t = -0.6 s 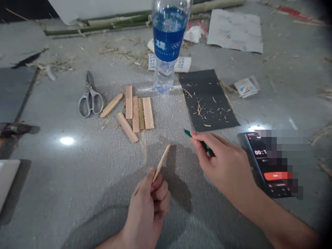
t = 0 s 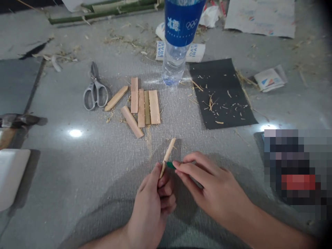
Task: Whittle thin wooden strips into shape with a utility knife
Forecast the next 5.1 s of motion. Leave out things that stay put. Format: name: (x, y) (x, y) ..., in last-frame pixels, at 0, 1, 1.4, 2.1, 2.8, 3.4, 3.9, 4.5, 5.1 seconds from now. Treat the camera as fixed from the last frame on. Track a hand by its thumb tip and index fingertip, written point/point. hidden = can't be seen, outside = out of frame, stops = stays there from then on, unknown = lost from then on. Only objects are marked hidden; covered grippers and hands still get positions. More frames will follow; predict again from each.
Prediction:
pale whittled wooden strip: (167, 158) (166, 158) (168, 161) (174, 168) (168, 162) (173, 168) (166, 163) (166, 162) (170, 166)
green utility knife: (181, 171) (181, 158) (188, 162) (198, 152) (183, 168) (192, 146) (185, 165) (180, 164) (203, 150)
left hand: (161, 164)/(162, 184) (163, 165)/(162, 186) (164, 165)/(162, 189) (171, 172)/(167, 199) (166, 167)/(164, 191) (169, 171)/(165, 197) (165, 169)/(162, 195) (165, 169)/(163, 192) (169, 171)/(167, 201)
right hand: (181, 173)/(175, 170) (183, 161)/(181, 160) (188, 163)/(184, 160) (193, 148)/(190, 146) (182, 170)/(178, 167) (188, 154)/(187, 152) (185, 169)/(180, 163) (186, 165)/(177, 159) (198, 150)/(194, 140)

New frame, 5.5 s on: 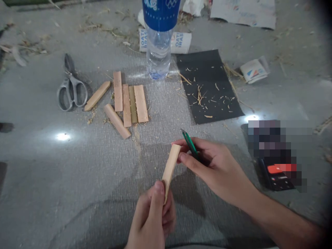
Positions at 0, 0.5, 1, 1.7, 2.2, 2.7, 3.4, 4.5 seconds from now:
pale whittled wooden strip: (170, 172) (173, 172) (179, 175) (195, 231) (195, 202) (184, 203) (167, 174) (146, 160)
green utility knife: (192, 147) (195, 146) (206, 146) (233, 197) (240, 186) (213, 185) (206, 179) (295, 131)
left hand: (160, 178)/(162, 212) (168, 192)/(166, 207) (173, 193)/(175, 214) outside (197, 224)/(184, 229) (189, 225)/(172, 234) (163, 194)/(159, 212) (147, 176)/(144, 197)
right hand: (178, 154)/(172, 146) (183, 153)/(174, 144) (193, 156)/(182, 146) (213, 222)/(188, 183) (219, 202)/(194, 180) (196, 198)/(186, 188) (207, 189)/(195, 204) (286, 132)/(294, 144)

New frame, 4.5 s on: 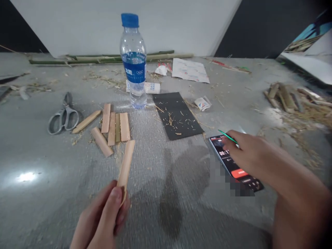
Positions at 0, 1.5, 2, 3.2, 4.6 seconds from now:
green utility knife: (229, 138) (234, 135) (235, 130) (234, 135) (232, 127)
right hand: (225, 139)/(233, 147) (225, 136)/(228, 147) (227, 132)/(231, 142) (228, 136)/(227, 148) (224, 130)/(222, 137)

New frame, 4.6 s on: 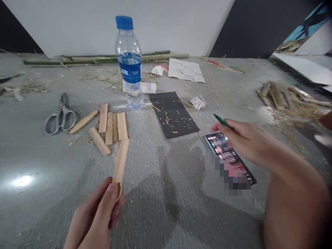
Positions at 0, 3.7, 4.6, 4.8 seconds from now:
pale whittled wooden strip: (120, 167) (118, 167) (126, 165) (130, 166)
green utility knife: (225, 124) (232, 116) (146, 186) (144, 186)
left hand: (120, 180)/(115, 207) (119, 184)/(113, 211) (120, 172)/(121, 199) (123, 175)/(122, 204)
right hand: (217, 127)/(216, 134) (227, 118)/(221, 127) (146, 186)/(128, 178) (146, 186)/(129, 181)

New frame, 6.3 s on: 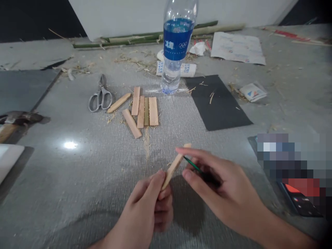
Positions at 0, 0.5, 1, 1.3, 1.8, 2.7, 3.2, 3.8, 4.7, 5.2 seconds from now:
pale whittled wooden strip: (174, 167) (173, 171) (168, 164) (168, 166) (166, 165) (166, 161) (168, 162) (168, 167) (168, 161) (170, 161)
green utility knife: (199, 170) (197, 167) (173, 178) (171, 181) (178, 189) (175, 182) (185, 187) (191, 164) (184, 183) (187, 184)
left hand: (169, 169)/(161, 197) (163, 189)/(160, 199) (157, 188)/(157, 197) (158, 189)/(158, 200) (157, 188)/(156, 202) (159, 184)/(157, 188) (161, 182)/(159, 191) (166, 188)/(161, 200) (160, 185)/(159, 195) (160, 180)/(158, 190)
right hand: (184, 170)/(177, 155) (186, 168)/(175, 160) (187, 191)/(171, 182) (188, 193)/(169, 179) (179, 198)/(169, 184) (181, 187)/(170, 180) (177, 184)/(173, 187) (185, 164)/(182, 166) (179, 183)/(180, 190) (179, 183)/(179, 190)

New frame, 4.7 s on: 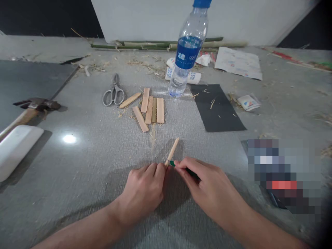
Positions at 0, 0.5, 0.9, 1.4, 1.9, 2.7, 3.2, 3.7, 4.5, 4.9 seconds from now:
pale whittled wooden strip: (171, 154) (173, 154) (170, 155) (171, 161) (171, 161) (173, 161) (175, 171) (172, 164) (174, 171) (180, 177)
green utility knife: (185, 171) (187, 171) (185, 172) (196, 170) (188, 173) (189, 178) (194, 162) (192, 178) (204, 158) (199, 162)
left hand: (164, 172)/(161, 181) (164, 168)/(161, 176) (165, 172)/(162, 182) (168, 177)/(162, 189) (169, 178)/(162, 190) (169, 180)/(164, 191) (173, 186)/(166, 199) (170, 181)/(164, 194) (171, 191)/(165, 208) (177, 194)/(173, 186)
right hand: (180, 170)/(180, 177) (181, 170)/(180, 176) (181, 170)/(181, 176) (189, 167)/(185, 168) (182, 170)/(181, 176) (181, 177)/(181, 184) (188, 164)/(186, 167) (181, 176)/(182, 182) (195, 155)/(194, 158) (186, 162)/(183, 161)

